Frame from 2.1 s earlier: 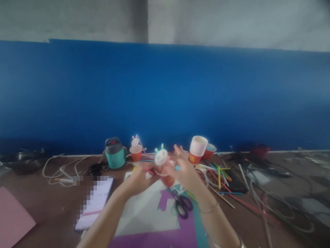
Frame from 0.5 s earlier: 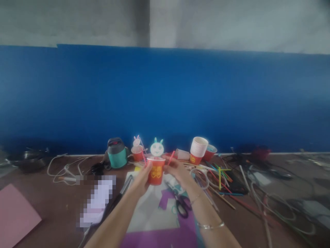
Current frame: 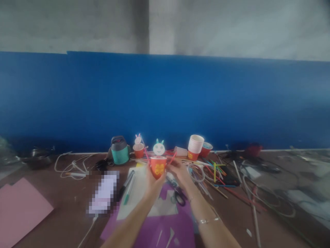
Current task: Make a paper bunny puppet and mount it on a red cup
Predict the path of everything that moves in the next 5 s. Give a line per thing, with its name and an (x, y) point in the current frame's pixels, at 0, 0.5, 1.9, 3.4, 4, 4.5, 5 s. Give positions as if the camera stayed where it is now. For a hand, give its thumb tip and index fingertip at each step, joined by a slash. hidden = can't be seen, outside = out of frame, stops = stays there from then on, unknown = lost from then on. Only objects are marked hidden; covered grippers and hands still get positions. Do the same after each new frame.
red cup with green-eared paper bunny and straw arms: (158, 164) (157, 163) (155, 160) (155, 160) (151, 164) stops
left hand: (166, 171)/(154, 161) (165, 172)/(153, 159) (160, 170)/(158, 163) (159, 170)/(157, 164) (154, 163)/(153, 160) stops
right hand: (167, 165)/(165, 158) (167, 161)/(166, 158) (156, 177)/(157, 181) (156, 177)/(155, 181) (154, 188)/(155, 193) (153, 183)/(154, 186) (154, 191)/(154, 194)

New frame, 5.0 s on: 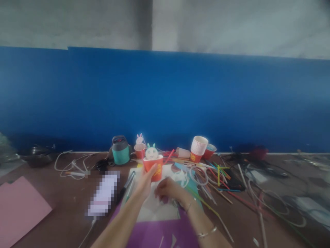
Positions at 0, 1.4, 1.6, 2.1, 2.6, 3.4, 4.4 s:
red cup with green-eared paper bunny and straw arms: (153, 165) (160, 171) stops
left hand: (157, 165)/(154, 160) (162, 172)/(162, 162) (161, 171)/(160, 161) (164, 176)/(165, 164) (162, 173)/(163, 163) (167, 177)/(165, 163) (162, 172)/(163, 162)
right hand: (155, 193)/(156, 197) (169, 170)/(166, 174) (170, 164)/(167, 162) (171, 162)/(168, 161) (170, 162)/(168, 162) (171, 171)/(170, 174) (165, 173)/(163, 166)

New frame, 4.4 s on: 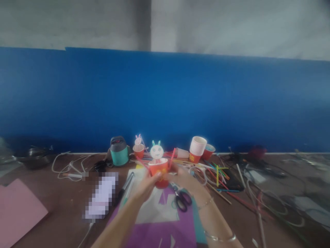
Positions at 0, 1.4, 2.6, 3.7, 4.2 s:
red cup with green-eared paper bunny and straw arms: (159, 169) (167, 166) (170, 167) (168, 170) (167, 167)
left hand: (161, 173)/(162, 163) (152, 166)/(151, 162) (157, 171)/(162, 170) (160, 172)/(162, 176) (159, 169)/(160, 165)
right hand: (163, 174)/(162, 167) (166, 174)/(166, 162) (172, 174)/(169, 164) (171, 179)/(164, 164) (168, 175)/(164, 164)

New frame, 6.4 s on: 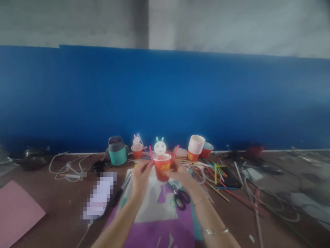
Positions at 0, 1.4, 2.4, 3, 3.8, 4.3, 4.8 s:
red cup with green-eared paper bunny and straw arms: (162, 164) (161, 164) (161, 164) (169, 165) stops
left hand: (152, 163)/(153, 163) (151, 160)/(152, 160) (151, 172)/(154, 171) (159, 180)/(169, 178) (162, 176)/(169, 175) (164, 177)/(170, 176) (167, 178)/(172, 178)
right hand: (163, 172)/(162, 161) (160, 171)/(159, 161) (168, 171)/(164, 163) (169, 169)/(169, 172) (167, 171)/(166, 173) (169, 173)/(167, 173) (170, 174)/(169, 176)

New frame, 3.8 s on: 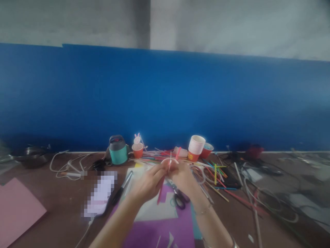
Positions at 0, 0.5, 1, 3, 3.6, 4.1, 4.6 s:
red cup with green-eared paper bunny and straw arms: (169, 166) (168, 167) (170, 167) (159, 163) stops
left hand: (163, 176)/(169, 175) (164, 176)/(170, 176) (167, 178)/(172, 178) (164, 168)/(160, 159) (163, 173)/(161, 166) (157, 170)/(158, 165) (163, 168)/(155, 158)
right hand: (168, 171)/(166, 173) (169, 172)/(167, 173) (170, 174)/(169, 176) (156, 178)/(156, 164) (156, 168)/(153, 163) (156, 166)/(153, 168) (160, 162)/(165, 154)

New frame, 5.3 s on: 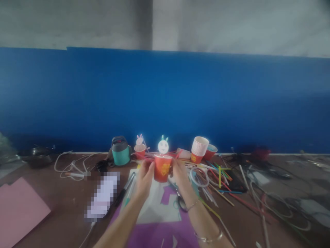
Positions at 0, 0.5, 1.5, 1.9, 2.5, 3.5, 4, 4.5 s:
red cup with green-eared paper bunny and straw arms: (162, 164) (167, 168) (157, 163) (162, 163) (161, 168) (160, 168) (159, 170) (159, 163)
left hand: (153, 162)/(154, 161) (161, 168)/(162, 169) (163, 169)/(161, 160) (168, 173)/(163, 163) (168, 178)/(164, 165) (168, 181)/(165, 165) (162, 175)/(164, 162) (158, 166)/(160, 161)
right hand: (172, 156)/(167, 165) (175, 154)/(168, 159) (162, 172)/(159, 160) (161, 177)/(160, 158) (171, 181)/(157, 169) (170, 180)/(157, 170) (169, 159)/(166, 164) (158, 173)/(159, 159)

